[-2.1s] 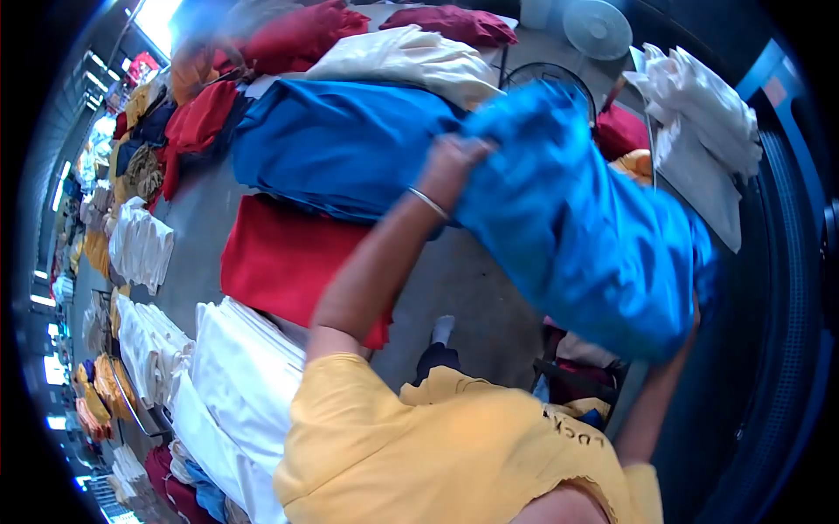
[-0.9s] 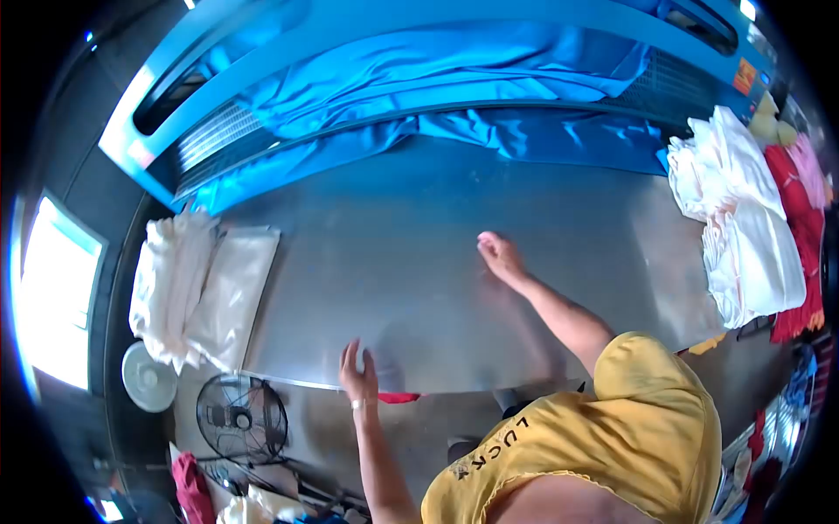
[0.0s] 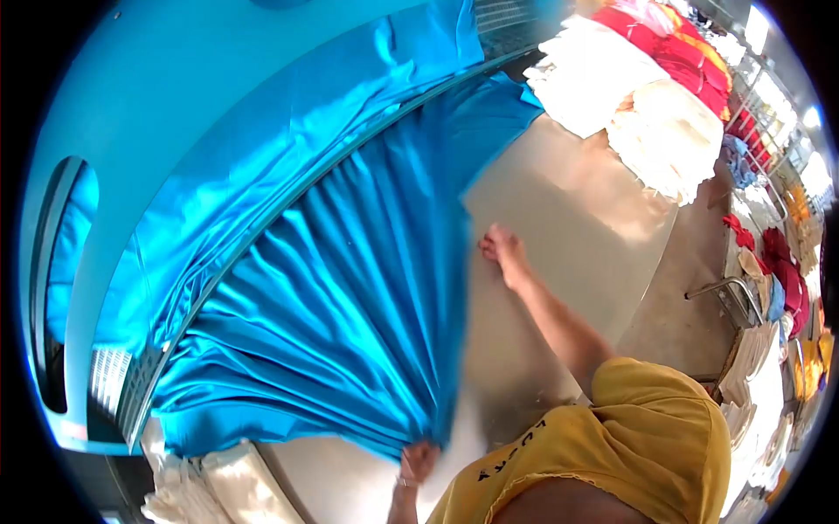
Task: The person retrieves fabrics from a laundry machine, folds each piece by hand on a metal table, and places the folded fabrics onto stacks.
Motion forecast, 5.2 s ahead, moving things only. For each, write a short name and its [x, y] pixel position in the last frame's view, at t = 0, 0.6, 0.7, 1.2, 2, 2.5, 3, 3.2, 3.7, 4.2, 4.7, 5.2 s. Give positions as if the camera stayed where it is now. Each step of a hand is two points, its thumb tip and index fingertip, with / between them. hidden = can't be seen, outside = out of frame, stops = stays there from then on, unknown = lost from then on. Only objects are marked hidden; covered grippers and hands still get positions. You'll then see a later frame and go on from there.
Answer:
blue satin fabric: [347, 282] [508, 282] [484, 255] [439, 278] [405, 327] [440, 337] [475, 491] outside hidden outside hidden hidden
left hand: [432, 449]/[429, 453] [373, 404]/[368, 407] [287, 220]/[279, 223] [562, 332]/[549, 300] [241, 374]/[248, 375] [524, 354]/[495, 346] [495, 510]/[489, 507] outside unknown
right hand: [492, 232]/[489, 233] [682, 203]/[670, 196] [665, 180]/[664, 166] [721, 161]/[718, 155] [602, 258]/[614, 244] [431, 300]/[438, 304] [426, 346]/[416, 334] [428, 444]/[419, 435] unknown

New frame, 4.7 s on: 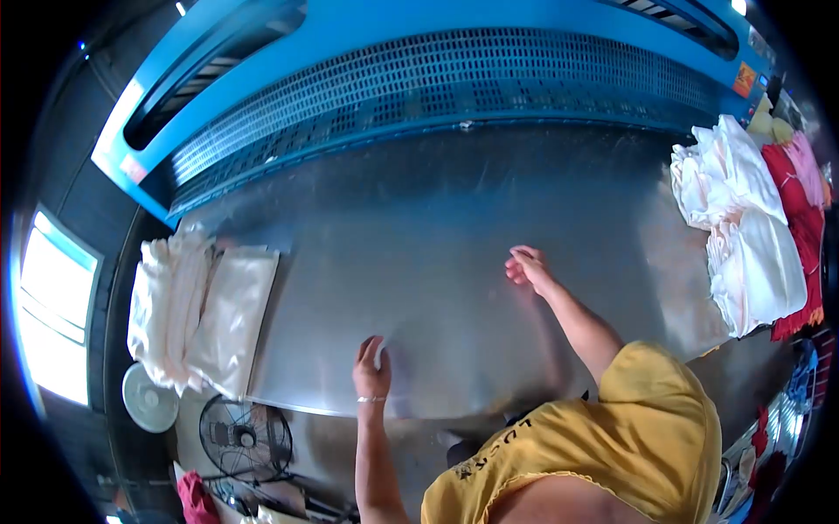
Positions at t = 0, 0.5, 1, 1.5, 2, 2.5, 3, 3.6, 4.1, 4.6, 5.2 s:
blue satin fabric: hidden hidden [579, 107] [513, 128] [484, 235] [519, 198] [541, 183] [534, 235] [496, 252] [516, 255] [488, 301]
left hand: [383, 352]/[380, 339] [397, 226]/[399, 224] [421, 183]/[423, 176] [492, 159]/[490, 158] [338, 245]/[325, 236] [290, 181]/[285, 176] [460, 246]/[478, 231] [455, 336]/[459, 331] [334, 277]/[321, 285] [499, 262]/[496, 237] [458, 411]/[444, 403]
right hand: [515, 250]/[510, 252] [519, 236]/[518, 242] [521, 238]/[518, 241] [553, 211]/[541, 214] [674, 342]/[668, 336] [751, 294]/[744, 288] [646, 315]/[624, 310] [763, 264]/[763, 258] [507, 249]/[509, 219] [634, 300]/[636, 299] [559, 202]/[560, 191]

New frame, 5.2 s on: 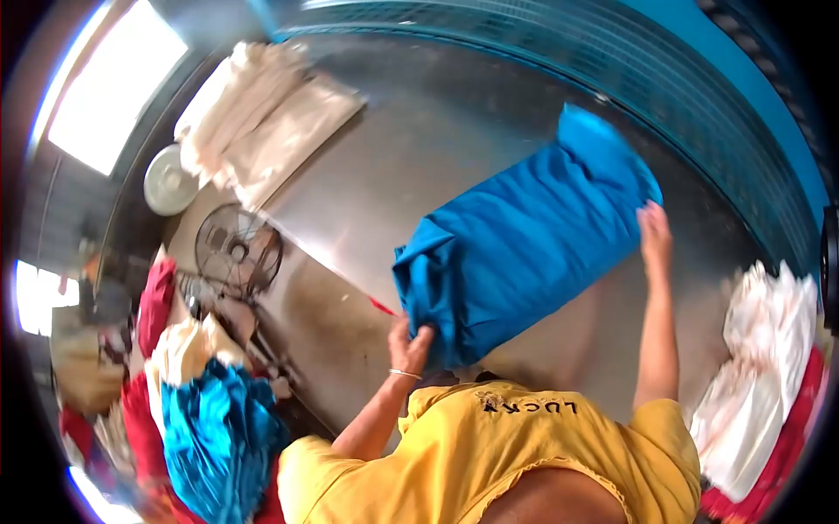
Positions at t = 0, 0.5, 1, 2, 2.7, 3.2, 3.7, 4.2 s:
blue satin fabric: [524, 249] [313, 347] [187, 457] hidden [206, 479] stops
white satin fabric: [291, 138] [291, 138] [291, 138] [297, 144] [334, 163] [457, 461] outside hidden
left hand: [430, 327]/[423, 312] [258, 383]/[267, 386] [157, 505]/[151, 508] [251, 211]/[248, 206] [337, 145]/[349, 148] [401, 424]/[420, 426] outside [593, 283]/[593, 283]
right hand: [641, 215]/[648, 208] [362, 270]/[360, 262] [182, 450]/[189, 443] [353, 125]/[364, 133] [347, 158]/[354, 168] outside outside outside

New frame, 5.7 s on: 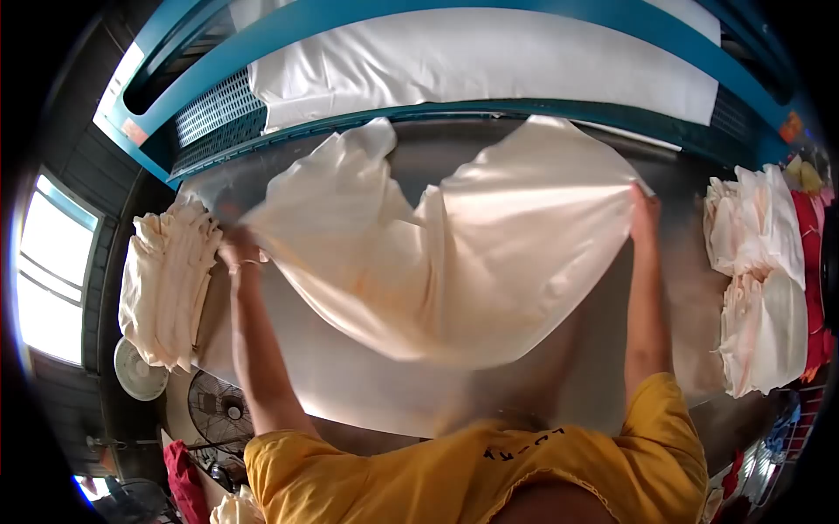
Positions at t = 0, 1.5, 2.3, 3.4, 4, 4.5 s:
white satin fabric: [439, 255] [453, 315] [301, 306] [254, 302] stops
white satin fabric: hidden [534, 126] [534, 126] [508, 169] [509, 273] [519, 275]
left hand: [248, 236]/[253, 241] [518, 425]/[502, 385] [257, 347]/[261, 341] [463, 217]/[468, 214] [456, 373]/[461, 365] [443, 280]/[433, 278]
right hand: [636, 191]/[636, 188] [539, 286]/[531, 269] [294, 228]/[298, 224] [586, 232]/[594, 232] [694, 319]/[700, 311] [570, 347]/[578, 329]

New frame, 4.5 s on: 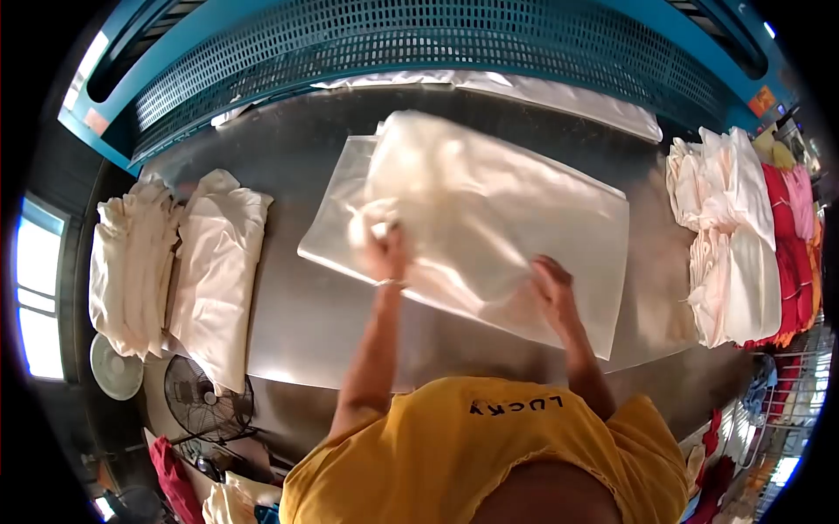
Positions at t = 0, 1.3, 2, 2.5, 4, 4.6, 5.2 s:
white satin fabric: [478, 223] [326, 237] [217, 271] [217, 271] [217, 271] [217, 271] hidden
white satin fabric: [498, 86] [498, 86] [498, 86] [443, 116] [472, 233] [449, 224] [206, 241]
left hand: [400, 226]/[390, 225] [253, 311]/[248, 301] [355, 126]/[359, 119] [432, 167]/[435, 166] [332, 180]/[331, 175] [452, 319]/[446, 316] [165, 305]/[163, 298]
right hand: [534, 288]/[540, 270] [298, 166]/[300, 157] [497, 180]/[504, 170] [542, 194]/[548, 191] [614, 321]/[621, 319] [536, 207]/[534, 197] [235, 158]/[236, 149]

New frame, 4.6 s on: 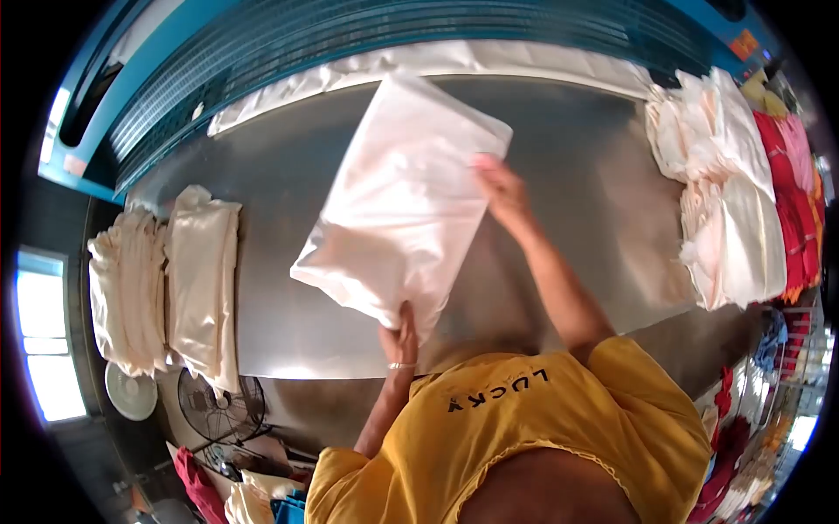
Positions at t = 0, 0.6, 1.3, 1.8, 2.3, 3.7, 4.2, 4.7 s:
white satin fabric: [400, 203] [174, 261] [197, 258] [197, 258] [197, 258] [197, 258] [197, 258] hidden
white satin fabric: [439, 59] [439, 59] [439, 59] [416, 98] [430, 174] [435, 168] [341, 232] [171, 271]
left hand: [406, 302]/[402, 299] [153, 323]/[151, 318] [270, 159]/[272, 147] [374, 170]/[379, 162] [284, 283]/[285, 274] [466, 283]/[452, 275] [270, 291]/[273, 284] [169, 355]/[155, 361]
right hand: [477, 174]/[477, 163] [185, 181]/[186, 172] [433, 152]/[437, 143] [489, 157]/[494, 154] [633, 217]/[627, 211] [431, 189]/[418, 174] [360, 141]/[367, 132] [202, 218]/[210, 212]

